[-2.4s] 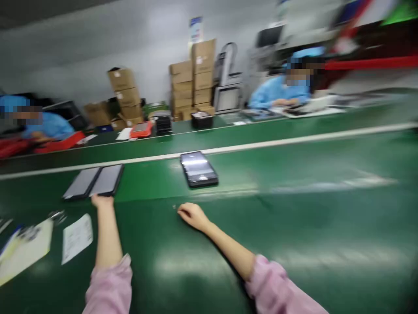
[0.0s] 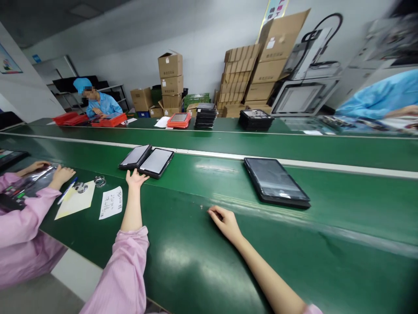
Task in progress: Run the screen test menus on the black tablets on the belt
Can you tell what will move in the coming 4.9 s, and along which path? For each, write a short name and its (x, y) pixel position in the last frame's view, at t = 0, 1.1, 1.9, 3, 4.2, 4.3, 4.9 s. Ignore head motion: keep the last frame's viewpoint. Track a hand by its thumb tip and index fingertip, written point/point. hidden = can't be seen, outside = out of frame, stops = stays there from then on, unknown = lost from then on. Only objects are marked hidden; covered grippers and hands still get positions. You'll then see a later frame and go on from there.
black tablet: (135, 156) (190, 215) (187, 249) (198, 258) stops
black tablet: (157, 162) (218, 212) (251, 290) (248, 290) (244, 287) stops
left hand: (129, 170)/(136, 167) (188, 231)/(198, 224) (181, 301)/(183, 302) (162, 275)/(160, 244) (159, 277)/(155, 236) (159, 274)/(155, 236) (161, 278)/(156, 235)
right hand: (210, 211)/(209, 215) (237, 212)/(226, 215) outside outside outside/(239, 298) outside/(239, 297) outside/(232, 294)

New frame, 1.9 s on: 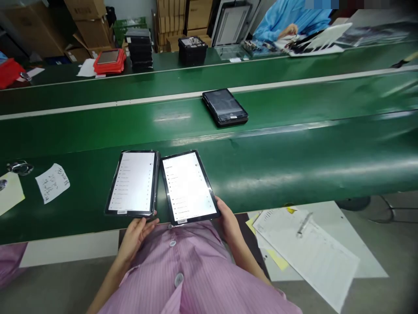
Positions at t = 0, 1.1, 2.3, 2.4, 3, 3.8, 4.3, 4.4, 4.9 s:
left hand: (146, 216)/(150, 216) (125, 210)/(118, 192) (122, 212)/(113, 189) (122, 211)/(113, 189) (123, 213)/(114, 188) (123, 210)/(116, 189) (123, 209)/(113, 187) (123, 206)/(115, 186) (117, 195)/(111, 179)
right hand: (219, 199)/(207, 196) (198, 203)/(193, 196) (187, 204)/(183, 194) (186, 203)/(183, 194) (182, 205)/(179, 194) (187, 200)/(184, 186) (185, 200)/(183, 185) (184, 200)/(181, 186) (188, 196)/(185, 182)

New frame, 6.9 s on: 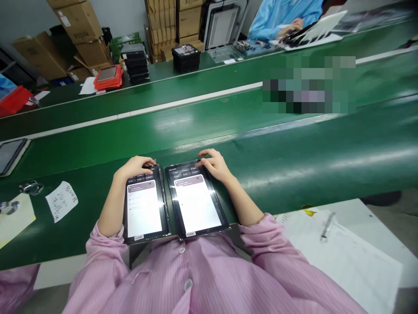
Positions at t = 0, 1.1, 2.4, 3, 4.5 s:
left hand: (154, 169)/(156, 165) (158, 163)/(156, 168) (160, 169)/(164, 174) (160, 170)/(163, 175) (148, 171)/(152, 154)
right hand: (201, 160)/(196, 167) (202, 154)/(198, 159) (207, 153)/(199, 154) (202, 161)/(195, 153) (198, 162)/(201, 146)

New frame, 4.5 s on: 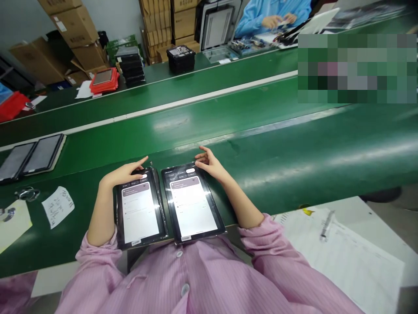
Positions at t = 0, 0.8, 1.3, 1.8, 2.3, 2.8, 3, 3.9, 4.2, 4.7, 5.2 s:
left hand: (144, 174)/(147, 157) (143, 171)/(148, 156) (146, 202)/(155, 167) (147, 198)/(156, 176) (149, 197)/(155, 183) (147, 197)/(155, 180) (148, 196)/(155, 180) (148, 197)/(155, 179) (147, 197)/(155, 179) (146, 197)/(155, 179) (139, 202)/(140, 182)
right hand: (194, 164)/(196, 147) (195, 166)/(195, 148) (199, 186)/(204, 165) (203, 182)/(206, 173) (203, 182)/(206, 179) (203, 182)/(203, 174) (203, 183)/(203, 174) (204, 182)/(203, 174) (204, 182)/(203, 174) (204, 182)/(203, 174) (211, 188)/(208, 180)

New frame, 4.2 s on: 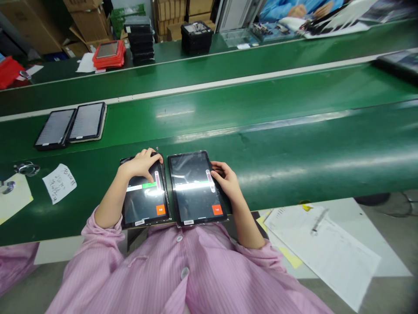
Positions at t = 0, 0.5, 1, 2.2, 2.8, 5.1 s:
black tablet: (145, 191) (145, 191) (145, 193) (143, 190) (144, 189) (138, 199)
black tablet: (197, 188) (196, 188) (195, 188) (194, 187) (194, 187) (191, 196)
left hand: (152, 181)/(160, 164) (151, 182)/(160, 165) (144, 185)/(146, 166) (126, 213)/(117, 193) (127, 213)/(116, 190) (171, 205)/(173, 184)
right hand: (210, 171)/(210, 163) (210, 171)/(210, 163) (218, 178)/(216, 170) (200, 205)/(192, 203) (197, 217)/(191, 213) (233, 179)/(217, 168)

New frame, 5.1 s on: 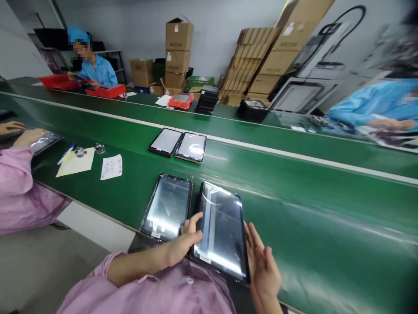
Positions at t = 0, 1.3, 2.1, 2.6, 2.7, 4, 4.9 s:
black tablet: (221, 230) (253, 200) (268, 157) stops
black tablet: (166, 141) (166, 141) (190, 139) (192, 139) (193, 141) (180, 202) (177, 203)
black tablet: (192, 147) (192, 147) (219, 147) (222, 149) (225, 151) (233, 215) (227, 216)
left hand: (198, 228)/(200, 213) (218, 182)/(228, 182) (173, 153)/(182, 154) (181, 152)/(183, 155) (182, 155)/(183, 158) (160, 219)/(161, 202) (163, 229)/(155, 197)
right hand: (267, 241)/(248, 222) (253, 234)/(247, 233) (222, 167)/(219, 167) (227, 165)/(225, 168) (227, 167)/(226, 172) (209, 232)/(206, 219) (221, 235)/(219, 221)

